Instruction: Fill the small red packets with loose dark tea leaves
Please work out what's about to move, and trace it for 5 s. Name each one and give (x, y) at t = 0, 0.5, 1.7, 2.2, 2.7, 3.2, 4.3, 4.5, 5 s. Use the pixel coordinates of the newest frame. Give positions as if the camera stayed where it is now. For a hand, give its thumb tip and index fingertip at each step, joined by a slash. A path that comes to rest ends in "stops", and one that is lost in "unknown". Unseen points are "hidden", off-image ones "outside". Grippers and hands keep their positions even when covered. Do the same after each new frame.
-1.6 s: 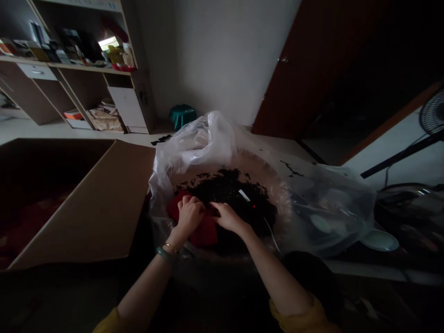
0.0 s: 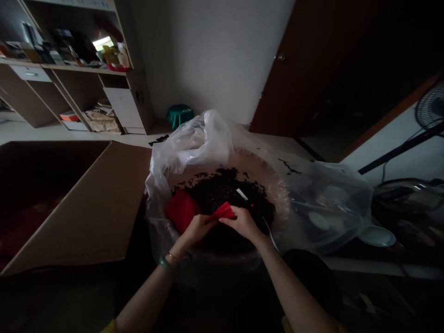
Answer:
small red tea packet: (221, 214) (218, 212) (200, 213) (199, 213) (198, 213) (199, 212) (208, 202) stops
handful of dark tea leaves: hidden hidden hidden (219, 212) (220, 216) (211, 219) (218, 189) (219, 192) (217, 195)
left hand: (218, 222)/(217, 227) (216, 223)/(217, 201) (206, 214)/(199, 202) (206, 213)/(198, 202) (205, 213)/(198, 202) (206, 213)/(199, 202) (217, 206)/(207, 192) stops
right hand: (220, 218)/(221, 218) (218, 213)/(215, 218) (198, 201)/(197, 200) (221, 219)/(214, 207) (215, 230)/(216, 201) (200, 227)/(198, 205) (216, 196)/(211, 190) (219, 198)/(213, 195) (215, 201)/(210, 191)

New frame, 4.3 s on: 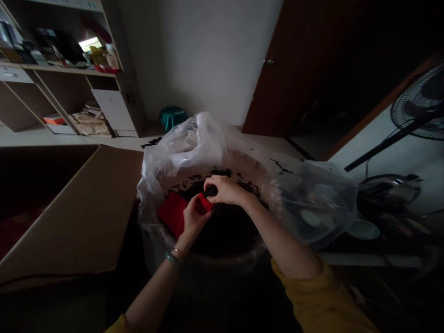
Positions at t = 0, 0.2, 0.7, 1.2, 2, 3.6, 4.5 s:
right hand: (210, 198)/(205, 193) (213, 200)/(207, 197) (209, 203)/(203, 193) (211, 202)/(202, 192) (208, 207)/(204, 204) (220, 206)/(216, 205) (205, 211)/(204, 209)

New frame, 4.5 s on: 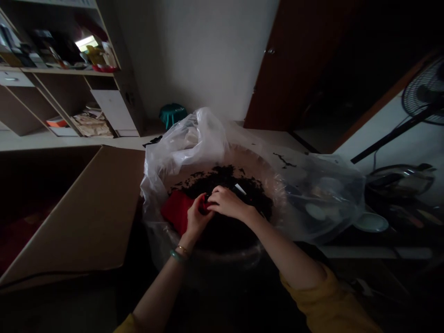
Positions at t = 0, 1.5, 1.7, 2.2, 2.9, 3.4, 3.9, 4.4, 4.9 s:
small red tea packet: (204, 205) (215, 209) (217, 209) (212, 207) (213, 208) stops
left hand: (214, 209)/(205, 194) (225, 222)/(219, 205) (224, 221)/(219, 204) (221, 215)/(216, 205) (222, 217)/(217, 206) (214, 202)/(214, 201) (215, 202)/(216, 200) (223, 211)/(216, 206) (221, 211)/(212, 212)
right hand: (208, 208)/(207, 206) (219, 213)/(219, 210) (225, 204)/(225, 202) (217, 209)/(213, 201) (215, 202)/(214, 201) (213, 201)/(213, 189) (218, 199)/(219, 199) (218, 203)/(218, 199) (216, 208)/(217, 208)

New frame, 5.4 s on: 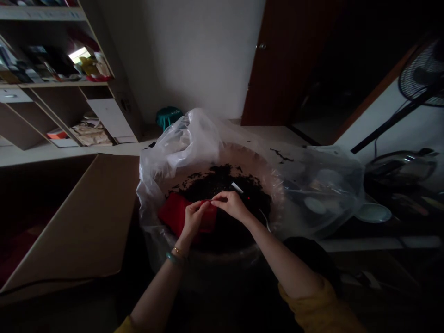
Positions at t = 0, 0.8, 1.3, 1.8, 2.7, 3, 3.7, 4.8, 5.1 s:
small red tea packet: (208, 216) (210, 215) (209, 215) (212, 221) (210, 220) (209, 220) (209, 220) (216, 201) (250, 168)
black and white handheld heat sealer: (241, 191) (240, 190) (220, 197) (219, 204) (215, 203) (215, 203) (215, 202) (232, 196) (237, 194)
left hand: (209, 202)/(210, 207) (217, 207)/(215, 208) (218, 209)/(215, 208) (221, 213)/(218, 210) (218, 211)/(215, 212) (218, 212)/(214, 212) (216, 208)/(213, 205) (216, 204)/(214, 204) (210, 207)/(210, 206)
right hand: (212, 202)/(211, 202) (236, 195)/(237, 189) (219, 207)/(214, 192) (217, 211)/(211, 201) (213, 209)/(208, 201) (213, 209)/(208, 201) (213, 208)/(209, 200) (218, 192)/(218, 194) (236, 168)/(238, 163)

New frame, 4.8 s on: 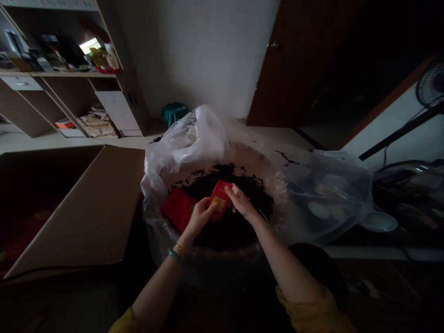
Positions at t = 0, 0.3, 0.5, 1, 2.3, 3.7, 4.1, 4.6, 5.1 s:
small red tea packet: (220, 199) (256, 167) (117, 139) hidden hidden hidden hidden hidden hidden
small red tea packet: hidden hidden hidden (191, 207) (213, 207) (208, 200) (209, 201) (202, 202) (186, 198)
left hand: (219, 202)/(218, 201) (214, 204)/(213, 204) (210, 207)/(212, 203) (186, 204)/(180, 192) (214, 204)/(214, 205) (198, 191)/(204, 190) (212, 211)/(206, 187) (209, 206)/(203, 193) (196, 196)/(186, 189)
right hand: (222, 189)/(222, 192) (242, 167)/(244, 162) (184, 161)/(184, 145) (195, 211)/(190, 202) (220, 194)/(221, 200) (216, 196)/(208, 196) (214, 196)/(203, 201) (220, 235)/(219, 199) (201, 217)/(201, 202)

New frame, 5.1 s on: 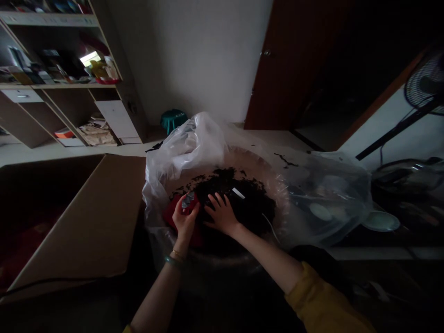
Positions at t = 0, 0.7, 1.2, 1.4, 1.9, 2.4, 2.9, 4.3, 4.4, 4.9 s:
small red tea packet: (189, 204) (188, 205) (188, 204) (193, 205) (206, 200) (207, 200) (204, 202) (207, 207) stops
handful of dark tea leaves: hidden (208, 212) (207, 212) (216, 195) (217, 185) (212, 189) (214, 201) hidden hidden hidden
left hand: (198, 202)/(188, 195) (197, 203)/(184, 194) (197, 202)/(186, 193) (203, 204)/(191, 192) (213, 205)/(206, 191) (214, 203)/(206, 191) (212, 207)/(202, 191) (207, 211)/(207, 199) (206, 210)/(207, 196) (204, 210)/(204, 186)
right hand: (204, 223)/(203, 208) (208, 218)/(204, 203) (207, 218)/(204, 211) (212, 198)/(211, 194) (219, 170)/(220, 170) (221, 170)/(211, 175) (210, 204)/(207, 197) (212, 209)/(214, 208) (211, 207)/(212, 206) (206, 211)/(203, 208)

